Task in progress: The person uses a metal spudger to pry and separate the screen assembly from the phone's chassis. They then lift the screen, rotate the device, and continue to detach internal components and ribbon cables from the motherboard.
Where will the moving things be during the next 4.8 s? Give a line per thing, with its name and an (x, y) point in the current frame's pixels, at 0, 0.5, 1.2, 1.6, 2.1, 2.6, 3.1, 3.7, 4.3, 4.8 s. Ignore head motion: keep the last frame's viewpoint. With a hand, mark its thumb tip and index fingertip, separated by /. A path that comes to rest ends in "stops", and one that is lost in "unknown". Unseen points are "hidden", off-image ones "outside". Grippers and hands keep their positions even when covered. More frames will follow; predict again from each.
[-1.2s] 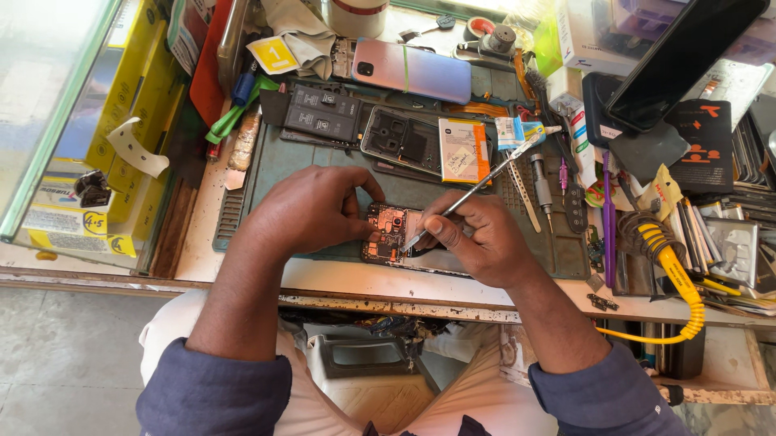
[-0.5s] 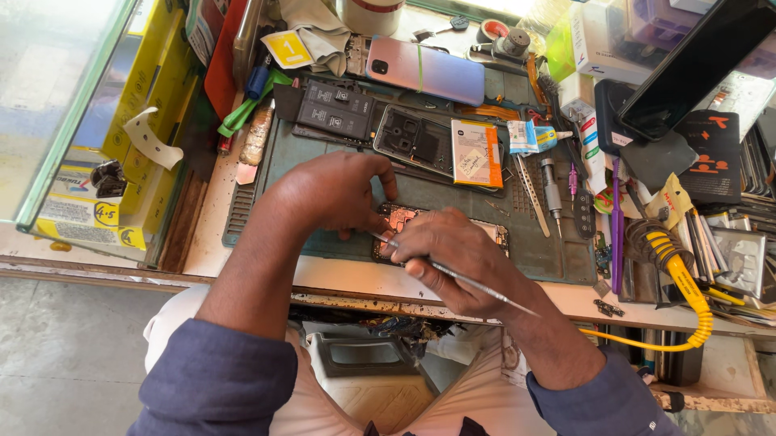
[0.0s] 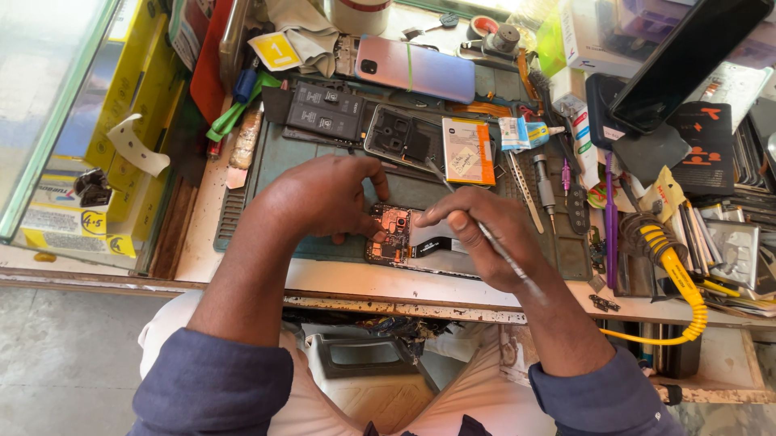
thin metal spudger: (487, 234) (466, 252) (451, 252) (461, 247) (441, 239) (470, 232) (444, 233) (479, 228) (497, 185) (488, 177)
left hand: (372, 234)/(377, 198) (372, 231)/(377, 197) (377, 248)/(367, 204) (402, 311)/(378, 245) (436, 346)/(401, 253) (431, 334)/(397, 241) (427, 341)/(392, 267) (361, 232)/(374, 219) (377, 215)/(367, 213) (380, 195)/(378, 199)
right hand: (450, 220)/(435, 220) (423, 239)/(418, 242) (419, 248)/(419, 235) (421, 237)/(418, 236) (410, 230)/(406, 220) (431, 209)/(415, 206) (414, 226)/(405, 215) (441, 202)/(422, 196) (459, 195)/(445, 191) (444, 208)/(438, 211)

